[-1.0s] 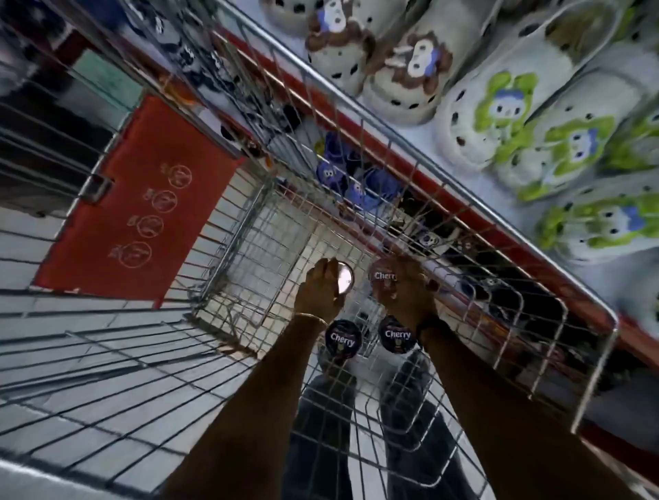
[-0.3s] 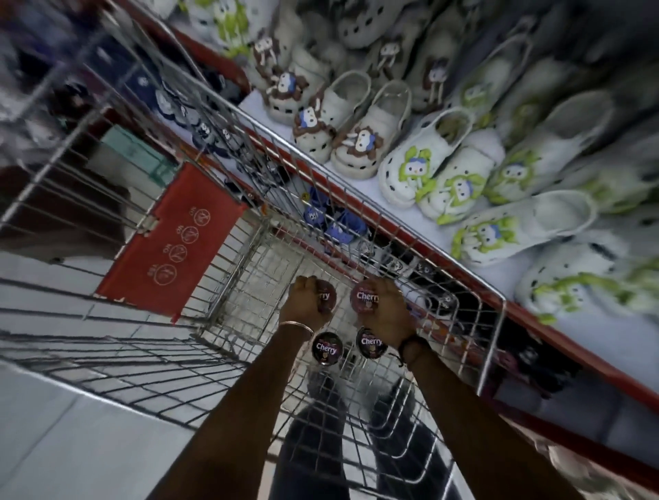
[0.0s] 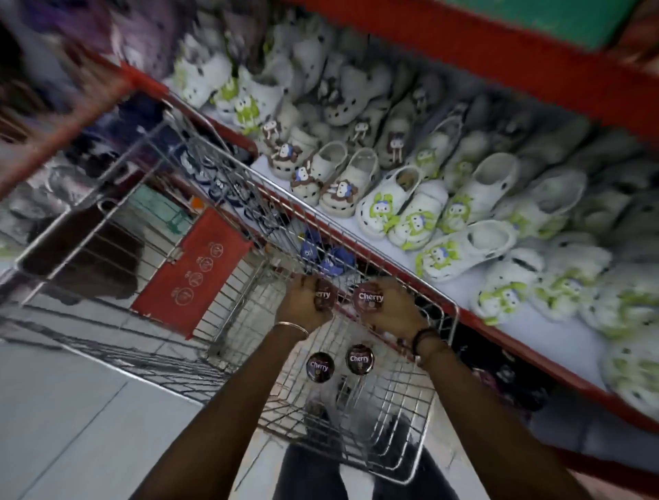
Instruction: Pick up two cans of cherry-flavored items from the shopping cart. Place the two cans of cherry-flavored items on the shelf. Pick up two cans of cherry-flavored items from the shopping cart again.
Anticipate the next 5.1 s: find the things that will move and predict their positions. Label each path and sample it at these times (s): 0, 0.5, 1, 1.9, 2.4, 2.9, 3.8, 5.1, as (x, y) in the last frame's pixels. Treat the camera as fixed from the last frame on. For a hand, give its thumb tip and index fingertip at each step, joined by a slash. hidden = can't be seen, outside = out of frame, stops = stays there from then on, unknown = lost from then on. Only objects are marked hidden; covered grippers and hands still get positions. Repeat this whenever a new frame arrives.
dark red Cherry polish tin: (323, 295) (393, 228) outside outside outside outside stops
dark red Cherry polish tin: (369, 298) (474, 233) outside outside outside outside stops
black Cherry polish tin: (320, 367) (320, 367) (320, 367) (320, 367) (320, 367) (320, 367) (320, 367) (318, 342)
black Cherry polish tin: (359, 359) (359, 359) (359, 359) (359, 359) (359, 359) (359, 359) (359, 359) (357, 340)
left hand: (330, 312)/(318, 279) (410, 261)/(390, 203) outside outside outside outside (364, 270)/(360, 256) (323, 359)/(314, 327)
right hand: (360, 318)/(368, 283) (456, 266)/(466, 209) outside outside outside outside (382, 271)/(384, 259) (348, 356)/(360, 325)

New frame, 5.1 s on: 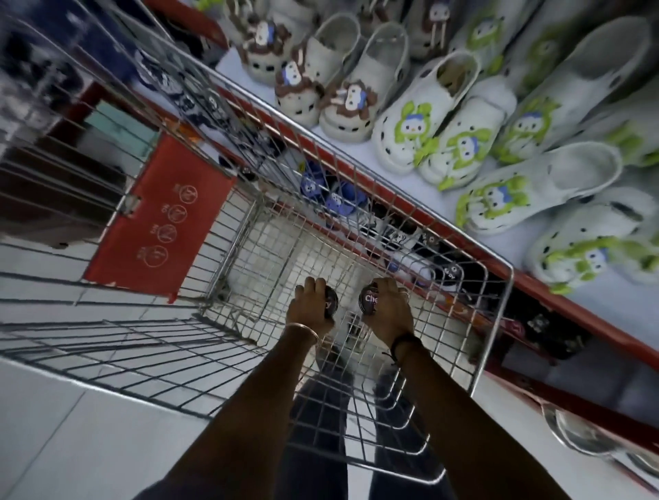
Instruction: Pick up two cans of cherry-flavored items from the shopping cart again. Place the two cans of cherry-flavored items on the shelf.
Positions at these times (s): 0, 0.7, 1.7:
black Cherry polish tin: (325, 301) (389, 280) hidden
black Cherry polish tin: (373, 299) (555, 306) hidden
left hand: (332, 321)/(320, 283) (389, 285)/(364, 216) unknown
right hand: (362, 318)/(375, 280) (448, 279)/(480, 208) unknown

